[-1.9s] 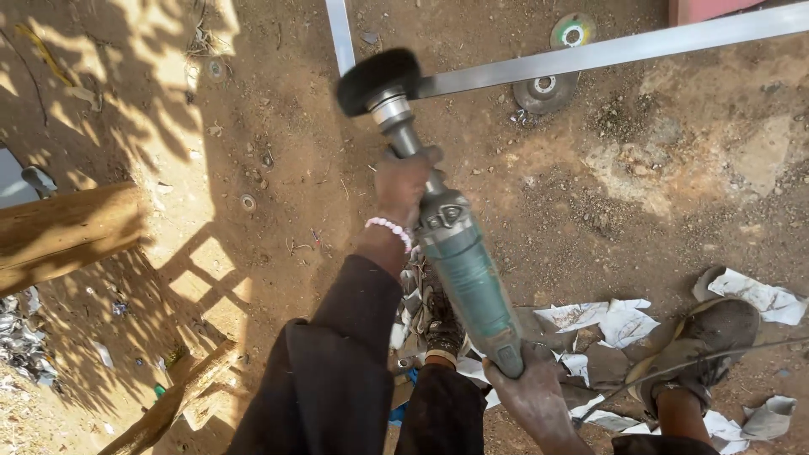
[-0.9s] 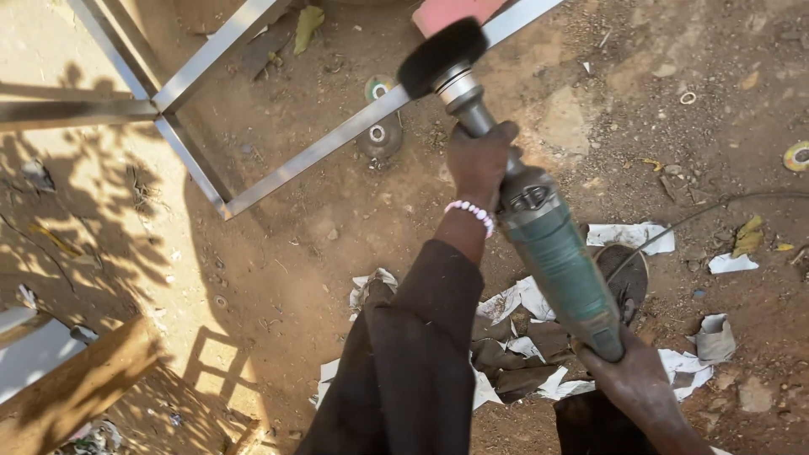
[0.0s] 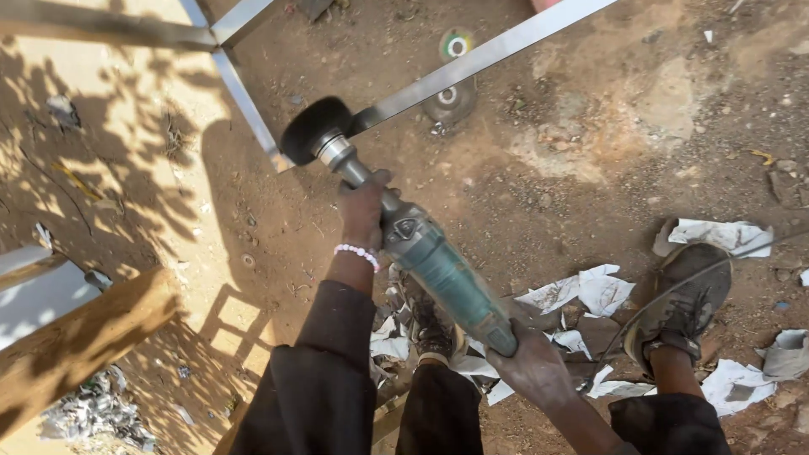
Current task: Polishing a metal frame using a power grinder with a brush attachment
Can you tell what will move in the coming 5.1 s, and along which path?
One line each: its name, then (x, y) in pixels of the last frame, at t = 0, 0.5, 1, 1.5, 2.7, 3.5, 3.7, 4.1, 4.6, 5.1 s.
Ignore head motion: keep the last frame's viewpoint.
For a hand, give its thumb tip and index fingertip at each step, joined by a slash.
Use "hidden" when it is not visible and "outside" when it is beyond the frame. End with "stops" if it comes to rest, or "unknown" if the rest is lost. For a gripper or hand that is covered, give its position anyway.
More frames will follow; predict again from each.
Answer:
teal power grinder with black brush wheel: (410, 235) (369, 237) (649, 183) outside outside hidden hidden hidden hidden hidden
left hand: (393, 173)/(373, 174) (350, 182)/(338, 184) (639, 96)/(599, 95) outside outside unknown
right hand: (490, 350)/(496, 335) (463, 352)/(474, 337) (771, 345)/(760, 329) outside outside outside outside unknown

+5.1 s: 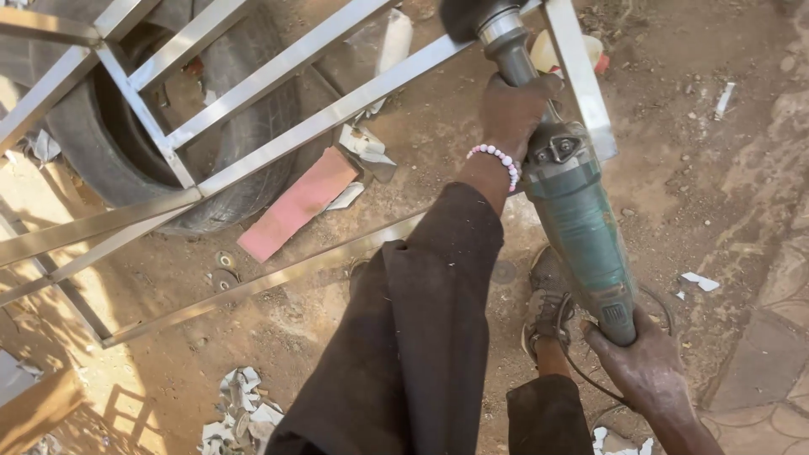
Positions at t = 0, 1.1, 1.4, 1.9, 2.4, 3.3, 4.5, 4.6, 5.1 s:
teal power grinder with black brush wheel: (560, 164) (274, 260) (278, 267) (313, 254) (338, 255) (431, 221) (517, 184) (549, 167) (494, 200)
left hand: (559, 83)/(535, 82) (241, 213)/(236, 212) (236, 222)/(236, 221) (278, 207)/(270, 205) (301, 204)/(295, 201) (404, 158)/(389, 154) (515, 104)/(488, 101) (547, 87)/(521, 82) (476, 126)/(460, 124)
right hand: (586, 329)/(602, 323) (351, 352)/(365, 340) (360, 349)/(377, 338) (390, 348)/(410, 335) (401, 363)/(420, 341) (484, 351)/(512, 335) (584, 332)/(593, 316) (602, 325)/(614, 314) (545, 340)/(561, 325)

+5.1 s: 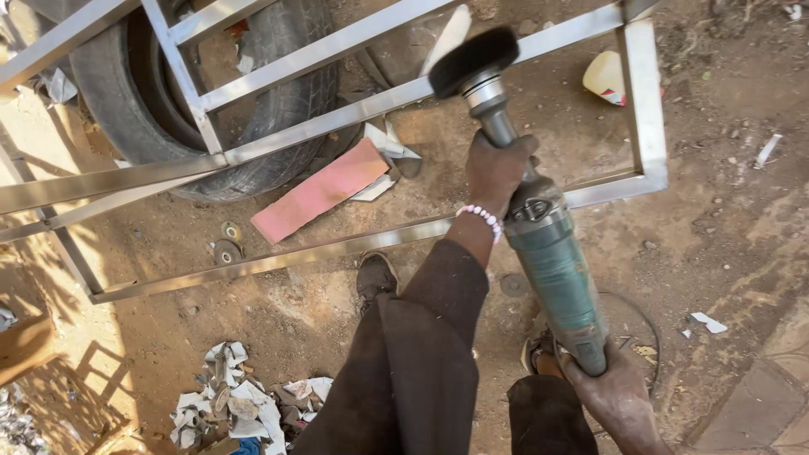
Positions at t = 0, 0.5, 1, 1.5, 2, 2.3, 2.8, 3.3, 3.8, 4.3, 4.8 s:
teal power grinder with black brush wheel: (537, 216) (360, 244) (307, 246) (315, 244) (410, 231) (460, 220) (575, 198) (572, 202) (479, 223) (521, 215) (326, 242)
left hand: (537, 141)/(517, 136) (333, 187)/(323, 189) (263, 204)/(265, 202) (277, 198)/(275, 196) (379, 171)/(370, 166) (437, 157)/(425, 150) (580, 124)/(554, 116) (593, 126)/(565, 116) (483, 158)/(459, 149) (513, 146)/(494, 136) (297, 192)/(288, 185)
right hand: (564, 361)/(579, 347) (428, 354)/(444, 343) (383, 340)/(398, 328) (390, 342)/(403, 331) (454, 354)/(470, 340) (493, 352)/(510, 337) (598, 350)/(612, 337) (587, 361)/(600, 345) (528, 364)/(535, 341) (526, 360)/(543, 354) (386, 358)/(402, 343)

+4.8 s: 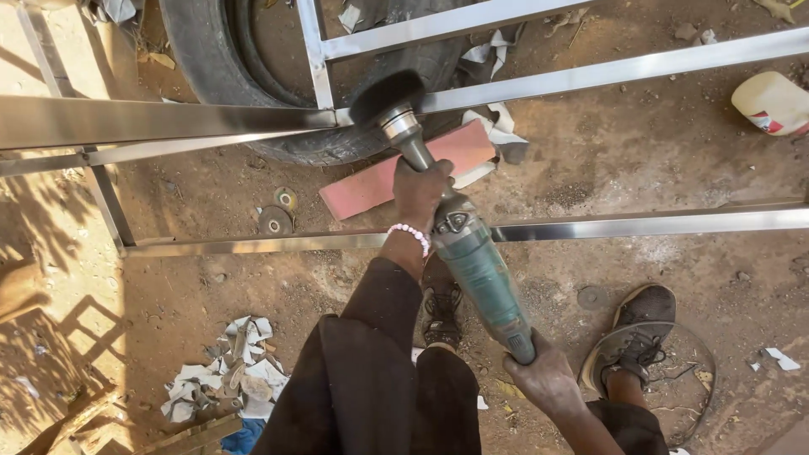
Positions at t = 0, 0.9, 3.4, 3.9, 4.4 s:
teal power grinder with black brush wheel: (459, 227) (432, 229) outside outside outside
left hand: (452, 168)/(431, 159) (423, 168)/(409, 159) outside outside outside
right hand: (508, 359)/(515, 344) (471, 356)/(481, 339) unknown

